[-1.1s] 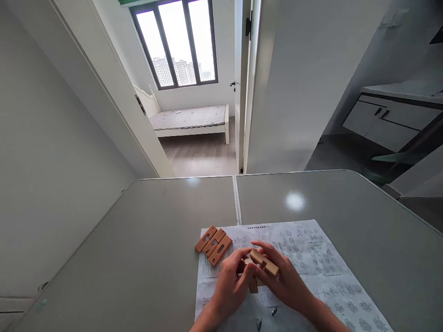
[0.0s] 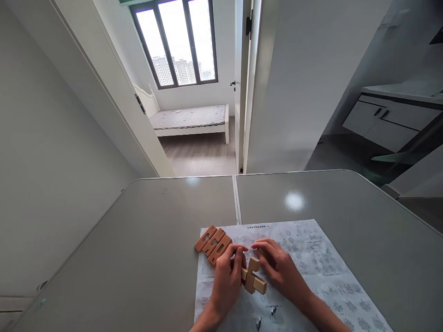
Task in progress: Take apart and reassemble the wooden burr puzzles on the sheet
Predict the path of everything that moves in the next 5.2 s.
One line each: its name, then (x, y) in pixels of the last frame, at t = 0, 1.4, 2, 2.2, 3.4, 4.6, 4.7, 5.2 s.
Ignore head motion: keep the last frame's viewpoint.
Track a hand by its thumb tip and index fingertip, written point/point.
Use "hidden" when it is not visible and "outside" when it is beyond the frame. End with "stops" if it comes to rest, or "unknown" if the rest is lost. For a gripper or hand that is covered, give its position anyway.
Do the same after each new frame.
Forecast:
light wooden notched bar: (255, 281) (270, 273) (276, 285) (277, 287) (241, 270) (252, 271) stops
light wooden notched bar: (251, 275) (269, 271) (273, 280) (274, 283) (270, 274) (263, 268) (263, 268) (254, 258)
light wooden bar with narrow neck: hidden (259, 260) (259, 263) (260, 263) (264, 280) (262, 250) (262, 250) (263, 255)
left hand: (243, 248)/(248, 256) (262, 277)/(258, 286) (265, 277)/(255, 299) (266, 276)/(254, 296) (252, 257)/(243, 281) (256, 277)/(244, 289) (257, 278)/(246, 289) (256, 277)/(250, 290)
right hand: (259, 252)/(251, 252) (266, 249)/(259, 258) (272, 257)/(264, 266) (273, 264)/(268, 269) (276, 298)/(263, 279) (258, 251)/(255, 244) (259, 252)/(254, 244) (259, 259)/(251, 245)

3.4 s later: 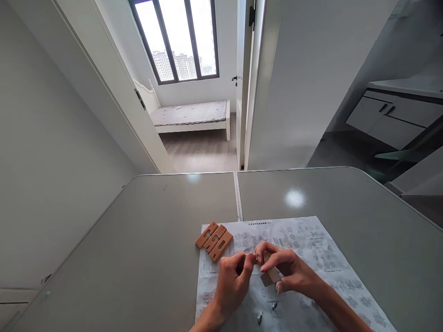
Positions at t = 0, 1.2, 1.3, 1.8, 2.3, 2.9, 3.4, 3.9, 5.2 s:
light wooden notched bar: (242, 266) (252, 267) (253, 267) (254, 269) (253, 273) (250, 273) (248, 274) hidden (223, 246)
light wooden notched bar: (271, 270) (264, 264) (264, 264) (255, 254) (256, 257) (257, 259) (254, 265) (241, 242) (228, 250)
light wooden bar with narrow neck: (265, 276) (263, 246) (263, 246) (264, 251) (267, 248) (262, 251) (252, 251) (253, 248) (241, 254)
left hand: (253, 253)/(244, 276) (256, 272)/(245, 284) (258, 273)/(246, 284) (256, 273)/(251, 285) (259, 272)/(252, 281) (262, 273)/(253, 277) (254, 266)/(251, 267) (237, 258)/(246, 262) (256, 276)/(259, 289)
right hand: (278, 293)/(264, 275) (259, 247)/(256, 240) (260, 248)/(255, 240) (260, 255)/(252, 242) (262, 250)/(255, 238) (262, 249)/(252, 243) (260, 257)/(247, 248) (259, 255)/(249, 246) (259, 260)/(249, 247)

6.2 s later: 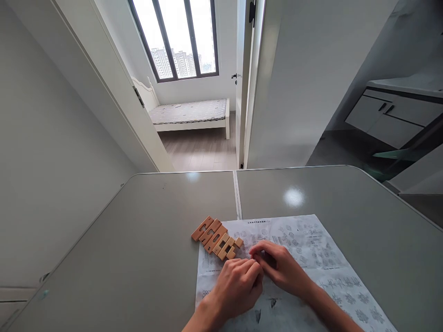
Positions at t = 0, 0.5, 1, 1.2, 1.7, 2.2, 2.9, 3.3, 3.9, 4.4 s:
reddish wooden plate with C-shaped slot: (202, 229) (202, 229) (202, 229) (202, 229) (202, 229) (202, 229) (202, 229) (202, 229) (210, 222) (212, 221)
reddish wooden slotted plate: (210, 232) (210, 232) (210, 232) (210, 232) (210, 232) (210, 232) (210, 232) (210, 232) (218, 227) (220, 225)
reddish wooden slotted plate: (216, 239) (216, 239) (216, 239) (216, 239) (216, 239) (216, 239) (216, 239) (216, 239) (226, 232) (228, 231)
left hand: (256, 272)/(255, 287) (255, 272)/(255, 287) (255, 273)/(256, 287) (255, 273)/(256, 287) (255, 273)/(257, 287) (254, 273)/(256, 287) (253, 273)/(256, 286) (222, 236)/(224, 237) (213, 232)/(204, 218) (213, 234)/(206, 214)

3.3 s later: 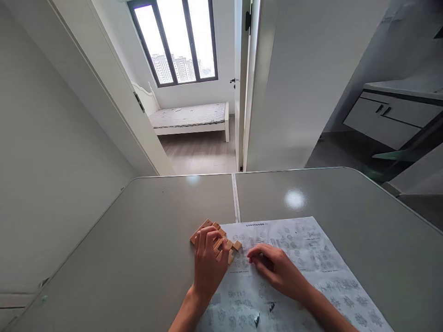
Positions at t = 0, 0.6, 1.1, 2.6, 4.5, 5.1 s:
reddish wooden plate with C-shaped slot: (199, 231) (204, 226) (206, 225) (227, 287) (237, 273) (237, 273)
reddish wooden slotted plate: (215, 227) (216, 230) (219, 228) (242, 297) (241, 297) (283, 260)
reddish wooden slotted plate: (219, 236) (220, 236) (221, 235) (247, 317) (247, 326) (257, 302)
left hand: (220, 239)/(222, 240) (211, 235)/(203, 222) (211, 238)/(205, 217) (218, 301)/(216, 285) (222, 305)/(222, 304) unknown
right hand: (254, 259)/(249, 262) (256, 258)/(249, 261) (256, 258)/(249, 260) (254, 267)/(249, 270) outside/(256, 328) (254, 261)/(255, 268)

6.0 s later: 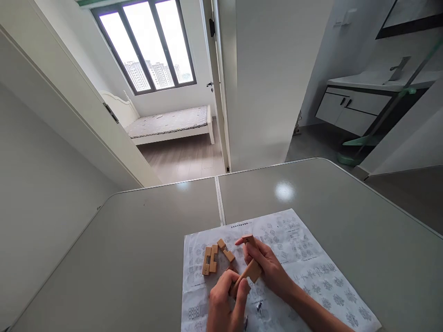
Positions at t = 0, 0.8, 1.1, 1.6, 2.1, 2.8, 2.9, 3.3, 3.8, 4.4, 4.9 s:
reddish wooden slotted plate: (249, 247) (251, 245) (251, 244) (250, 246) (249, 246) (242, 251) (242, 251) (236, 255) (237, 257) (227, 255) (213, 251)
reddish wooden slotted plate: (247, 277) (245, 267) (247, 262) (243, 264) (242, 263) (239, 265) (239, 263) (233, 258) (233, 258) (225, 254) (213, 250)
left hand: (244, 280)/(243, 298) (246, 269)/(250, 285) (243, 267)/(248, 280) (240, 267)/(243, 279) (239, 268)/(243, 278) (241, 269)/(247, 278) (240, 267)/(246, 276) (231, 260)/(239, 269) (232, 261)/(241, 266) (222, 257)/(231, 268) (210, 255)/(216, 269)
right hand: (248, 243)/(237, 247) (248, 240)/(242, 247) (256, 235)/(237, 238) (256, 240)/(238, 233) (256, 248)/(240, 232) (254, 254)/(234, 238) (253, 255)/(234, 240) (241, 265)/(230, 242) (242, 268)/(230, 247) (239, 273)/(232, 245) (235, 293)/(245, 287)

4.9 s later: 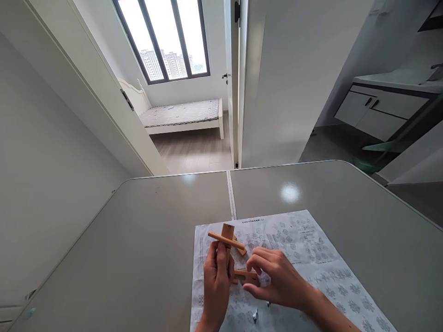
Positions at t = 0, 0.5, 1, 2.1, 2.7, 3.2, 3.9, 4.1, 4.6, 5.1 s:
reddish wooden plate with C-shaped slot: (245, 278) (240, 278) (243, 278) (268, 246) (257, 251) (255, 249) (243, 249) (245, 244) (245, 244) (256, 228)
reddish wooden slotted plate: (226, 241) (225, 240) (226, 240) (233, 241) (237, 244) (238, 246) (242, 256) (243, 254) (248, 249) (260, 234)
reddish wooden slotted plate: (226, 240) (226, 239) (227, 239) (233, 245) (245, 250) (247, 255) (246, 255) (248, 253) (248, 248) (258, 227)
left hand: (224, 244)/(227, 259) (222, 243)/(225, 258) (223, 244)/(225, 258) (232, 242)/(236, 258) (243, 251)/(248, 260) (245, 256)/(247, 269) (243, 254)/(248, 271) (248, 260)/(251, 268) (241, 257)/(247, 278) (232, 243)/(243, 266)
right hand: (245, 284)/(255, 279) (246, 285)/(250, 278) (243, 287)/(252, 282) (264, 238)/(256, 240) (259, 250)/(247, 251) (260, 248)/(249, 249) (255, 246)/(253, 249) (256, 244)/(256, 248) (257, 246)/(259, 252) (263, 233)/(263, 248)

